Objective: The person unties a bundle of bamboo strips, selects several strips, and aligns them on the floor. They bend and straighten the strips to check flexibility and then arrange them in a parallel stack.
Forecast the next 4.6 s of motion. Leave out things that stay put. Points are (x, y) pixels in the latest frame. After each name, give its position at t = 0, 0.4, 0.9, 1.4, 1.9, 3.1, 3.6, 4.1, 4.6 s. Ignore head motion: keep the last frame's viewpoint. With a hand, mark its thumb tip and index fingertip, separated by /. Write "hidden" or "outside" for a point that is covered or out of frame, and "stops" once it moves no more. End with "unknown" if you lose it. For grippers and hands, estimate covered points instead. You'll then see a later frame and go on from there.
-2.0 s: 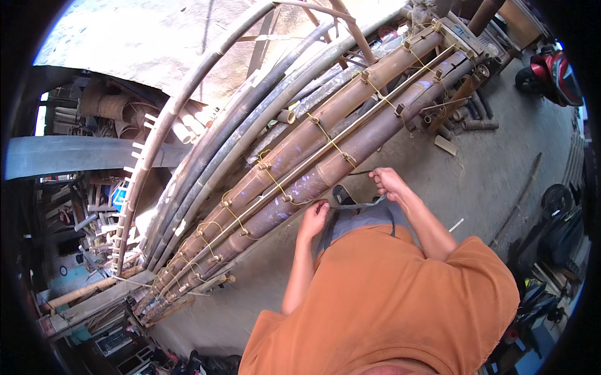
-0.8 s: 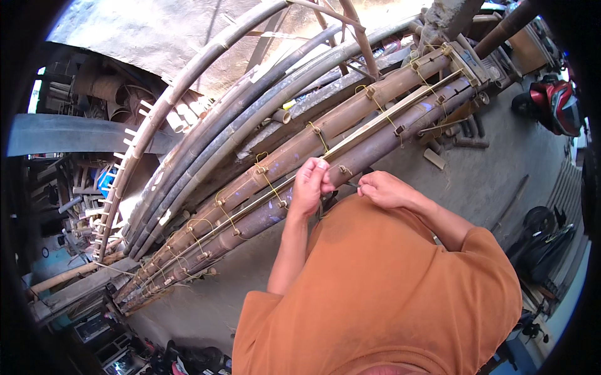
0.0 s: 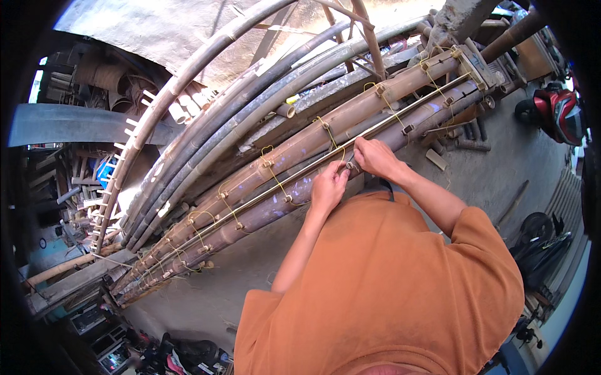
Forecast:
dark rubber strap: (354, 165) (359, 172) (357, 172) (343, 175) (351, 180) hidden (343, 171) (351, 174) (352, 170)
yellow cord: (340, 152) (334, 171) (322, 157) (323, 162) (335, 169) (331, 156) (324, 165) (342, 167) (329, 163)
left hand: (347, 172)/(342, 166) (343, 193)/(341, 199) (340, 179)/(344, 181) (339, 181)/(343, 180) (341, 186)/(341, 188) (343, 176)/(345, 179) (337, 182)/(339, 186) (358, 191)/(363, 192) (339, 183)/(342, 184)
right hand: (358, 151)/(361, 149) (368, 176)/(367, 174) (369, 177)/(365, 175) (344, 176)/(341, 178) (359, 183)/(360, 177) (345, 172)/(343, 165) (347, 175)/(353, 169) (357, 170)/(351, 178) (360, 173)/(358, 169)

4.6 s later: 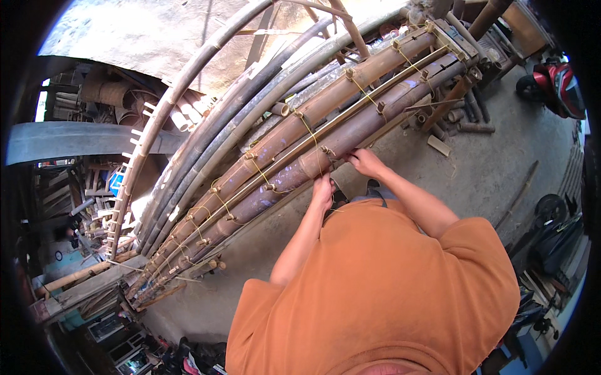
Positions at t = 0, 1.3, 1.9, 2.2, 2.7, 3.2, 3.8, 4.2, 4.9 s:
dark rubber strap: (340, 157) (345, 170) (336, 163) (344, 160) (337, 169) (337, 162) (340, 163) (334, 165) (330, 162)
left hand: (329, 172)/(332, 172) (326, 177)/(332, 179) (330, 166)/(333, 169) (332, 174)/(333, 175) (335, 179)/(340, 179) (333, 167)/(334, 175) (330, 171)/(334, 174) (339, 183)/(344, 185) (328, 169)/(328, 168)
right hand: (348, 159)/(346, 157) (345, 166)/(343, 172) (335, 164)/(333, 157) (346, 162)/(347, 157) (338, 167)/(336, 172) (335, 159)/(339, 154) (348, 164)/(348, 165) (336, 167)/(334, 172) (329, 162)/(333, 158)

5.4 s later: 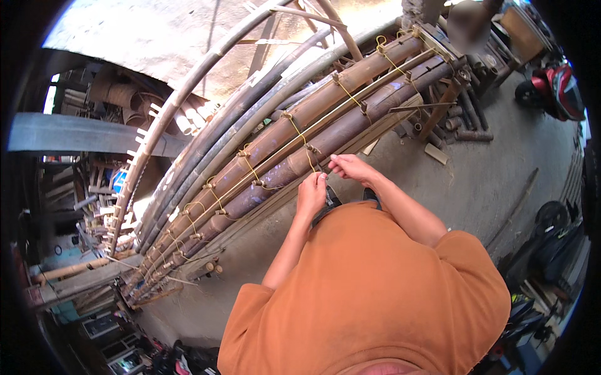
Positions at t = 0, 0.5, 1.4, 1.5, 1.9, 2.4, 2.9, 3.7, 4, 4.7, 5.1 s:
dark rubber strap: (324, 160) (331, 176) (314, 191) (314, 191) (314, 191) hidden hidden hidden hidden hidden hidden
yellow cord: (309, 156) (308, 144) (256, 187) (256, 187) (256, 187) hidden hidden hidden hidden hidden hidden
left hand: (324, 176)/(324, 178) (344, 192)/(342, 190) (320, 263)/(314, 252) (309, 280)/(303, 269) (251, 371)/(247, 356) outside outside outside outside outside outside
right hand: (333, 160)/(332, 168) (317, 151)/(318, 151) (360, 189)/(359, 187) (360, 202)/(358, 202) (327, 253)/(327, 254) (301, 249)/(304, 249) (227, 264)/(229, 262) (205, 296)/(207, 294) (197, 295)/(198, 292) (188, 331)/(189, 329) (194, 349)/(194, 347)

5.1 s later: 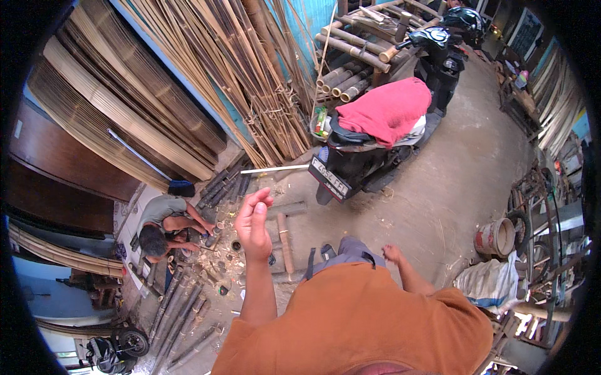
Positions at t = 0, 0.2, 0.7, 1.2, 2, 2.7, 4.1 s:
left hand: (258, 205)/(264, 191) (252, 173)/(256, 161) (248, 127)/(251, 121) (207, 136)/(211, 131) (180, 157)/(181, 146) (199, 104)/(199, 99) outside
right hand: (381, 248)/(382, 252) (373, 197)/(373, 201) (343, 143)/(343, 141) (344, 137)/(351, 134) (342, 133)/(355, 134) (340, 133)/(347, 140) (298, 66)/(299, 69)

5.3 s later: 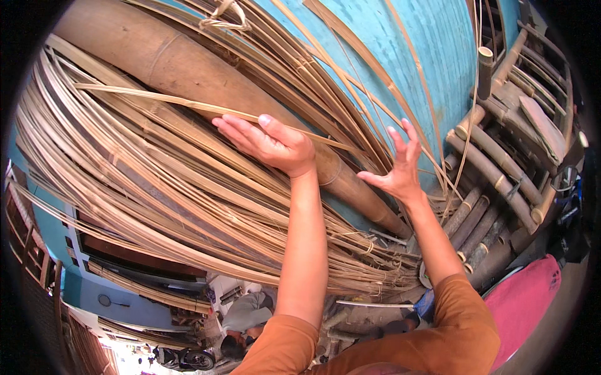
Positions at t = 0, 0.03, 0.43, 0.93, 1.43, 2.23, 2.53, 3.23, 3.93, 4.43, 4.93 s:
slim tied bundle of pale bamboo strips: hidden hidden (363, 147) (363, 147) (363, 147) (358, 153) (359, 158) (348, 207) (364, 266) (334, 357) (354, 374)
thick tied bundle of brown bamboo strips: (338, 103) (338, 103) (366, 97) (356, 97) (361, 121) (371, 125) (369, 117) (410, 196) stops
left hand: (266, 120)/(229, 114) (267, 121)/(230, 115) (276, 113)/(243, 99) (294, 102)/(277, 83) (308, 95)/(270, 80) (312, 89)/(273, 76) (317, 90)/(272, 78) (313, 92)/(274, 75) (311, 99)/(272, 77) (294, 107)/(272, 77) (316, 106)/(283, 68)
right hand: (363, 170)/(390, 128) (357, 168)/(380, 123) (369, 135)/(380, 96) (361, 146)/(385, 106) (352, 178)/(350, 170) (355, 156)/(364, 143) (354, 166)/(366, 153) (361, 194)/(365, 196) (374, 244)/(376, 245) (340, 292)/(343, 294) (338, 280)/(341, 281)

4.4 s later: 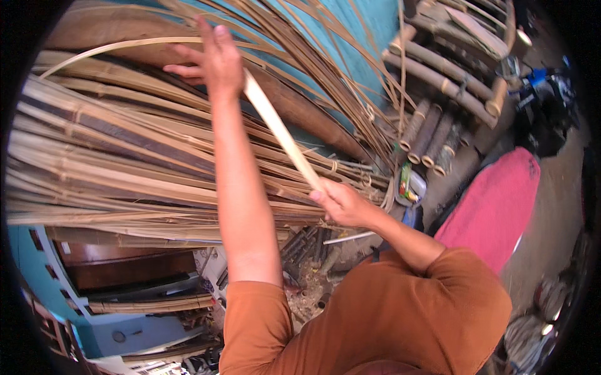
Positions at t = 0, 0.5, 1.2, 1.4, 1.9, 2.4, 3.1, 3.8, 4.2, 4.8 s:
slim tied bundle of pale bamboo strips: (310, 176) (344, 193) (314, 223) (335, 234) (348, 258) (366, 316) (382, 361) (394, 371) outside outside
left hand: (225, 30)/(203, 19) (243, 26)/(211, 10) (300, 270)/(289, 242) (320, 316)/(319, 299) (299, 331)/(295, 320) (328, 342)/(325, 329) (342, 360)/(340, 347) outside/(360, 360) outside outside
right hand: (313, 194)/(317, 198) (306, 182)/(311, 187) (321, 162)/(323, 159) (338, 163)/(342, 157) (347, 195)/(347, 193) (366, 256)/(368, 265) (395, 326)/(396, 322) (409, 366)/(406, 366) (388, 373)/(389, 370) (381, 374)/(390, 366)

